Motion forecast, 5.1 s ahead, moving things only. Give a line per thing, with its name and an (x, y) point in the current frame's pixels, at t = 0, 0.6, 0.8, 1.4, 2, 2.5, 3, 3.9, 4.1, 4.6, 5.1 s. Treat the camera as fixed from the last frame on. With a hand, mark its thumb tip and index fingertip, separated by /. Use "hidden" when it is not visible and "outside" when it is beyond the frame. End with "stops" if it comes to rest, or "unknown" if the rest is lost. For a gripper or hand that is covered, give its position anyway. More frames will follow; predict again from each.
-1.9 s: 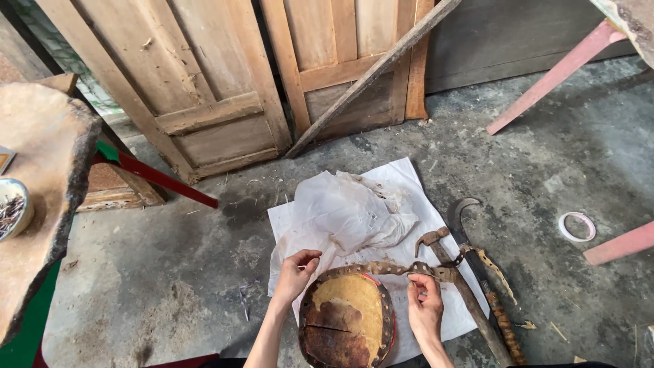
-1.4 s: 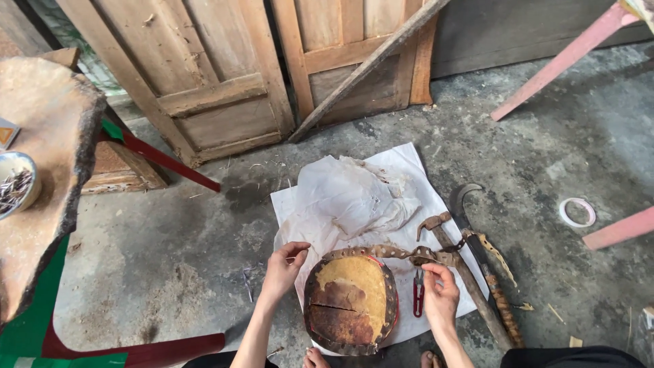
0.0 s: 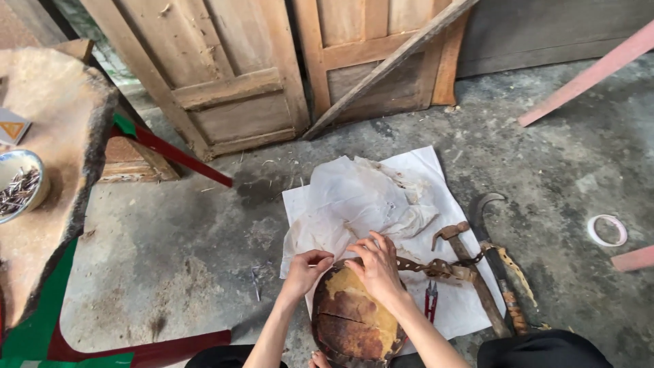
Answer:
left hand: (332, 260)/(334, 259) (333, 265)/(333, 263) (334, 267)/(333, 263) (332, 268)/(333, 265) (338, 264)/(338, 263) (337, 264)/(339, 263) (347, 260)/(348, 259) (353, 262)/(352, 260) (353, 262)/(353, 259) stops
right hand: (347, 263)/(350, 250) (346, 267)/(346, 263) (346, 267)/(344, 264) (348, 271)/(344, 261) (355, 271)/(351, 260) (357, 270)/(352, 259) (357, 269)/(354, 256) (374, 258)/(372, 258) (374, 261)/(372, 259) (374, 262)/(370, 260) (368, 266)/(368, 262)

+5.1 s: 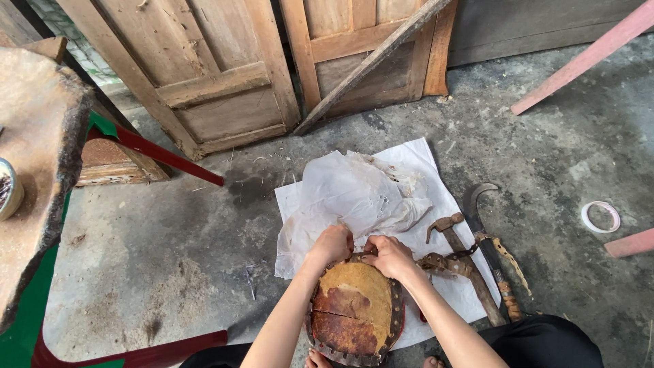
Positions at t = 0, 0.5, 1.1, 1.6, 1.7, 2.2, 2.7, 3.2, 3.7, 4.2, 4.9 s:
left hand: (345, 253)/(351, 250) (356, 254)/(353, 247) (355, 255)/(357, 251) (356, 255)/(356, 250) (356, 255)/(356, 250) (356, 254)/(357, 251) (355, 255)/(360, 252) (363, 257)/(363, 254) (366, 260)/(363, 254) (363, 257)/(364, 254) (354, 253)/(357, 251)
right hand: (364, 260)/(364, 256) (372, 255)/(370, 253) (372, 258)/(372, 255) (371, 258)/(373, 256) (372, 259)/(374, 256) (381, 257)/(381, 257) (381, 265)/(380, 261) (380, 265)/(379, 264) (371, 262)/(372, 259) stops

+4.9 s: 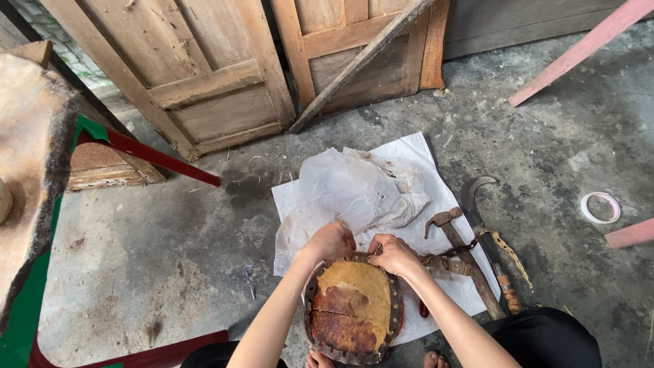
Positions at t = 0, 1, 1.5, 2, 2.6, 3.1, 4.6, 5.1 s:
long perforated leather strip: (440, 263) (439, 261) (439, 261) (440, 260) (439, 261) (438, 261) (455, 270) (455, 270)
left hand: (352, 251)/(355, 249) (327, 259)/(330, 254) (330, 261)/(331, 254) (329, 258)/(333, 251) (323, 256)/(325, 251) (336, 256)/(337, 251) (357, 262)/(360, 256) (358, 260)/(360, 255)
right hand: (370, 261)/(369, 256) (369, 261)/(369, 257) (369, 261)/(368, 257) (368, 260)/(367, 256) (370, 259)/(370, 256) (370, 259)/(371, 255) (384, 265)/(388, 267) (383, 263)/(384, 261)

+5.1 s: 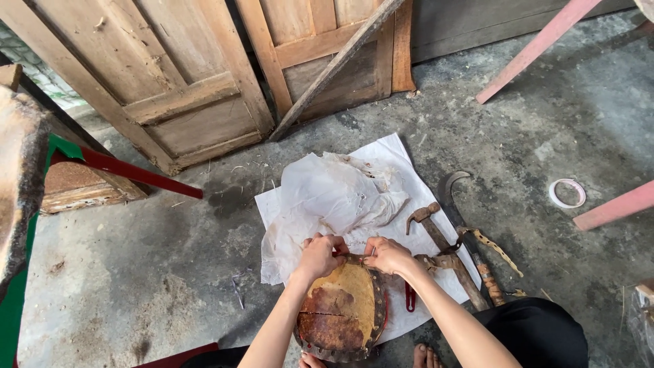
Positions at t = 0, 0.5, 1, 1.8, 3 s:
left hand: (343, 260)/(344, 255) (346, 261)/(348, 254) (354, 261)/(350, 255) stops
right hand: (367, 262)/(368, 259) (369, 263)/(369, 260) (367, 261)/(368, 259) (423, 274)/(422, 285) (406, 311)/(413, 299)

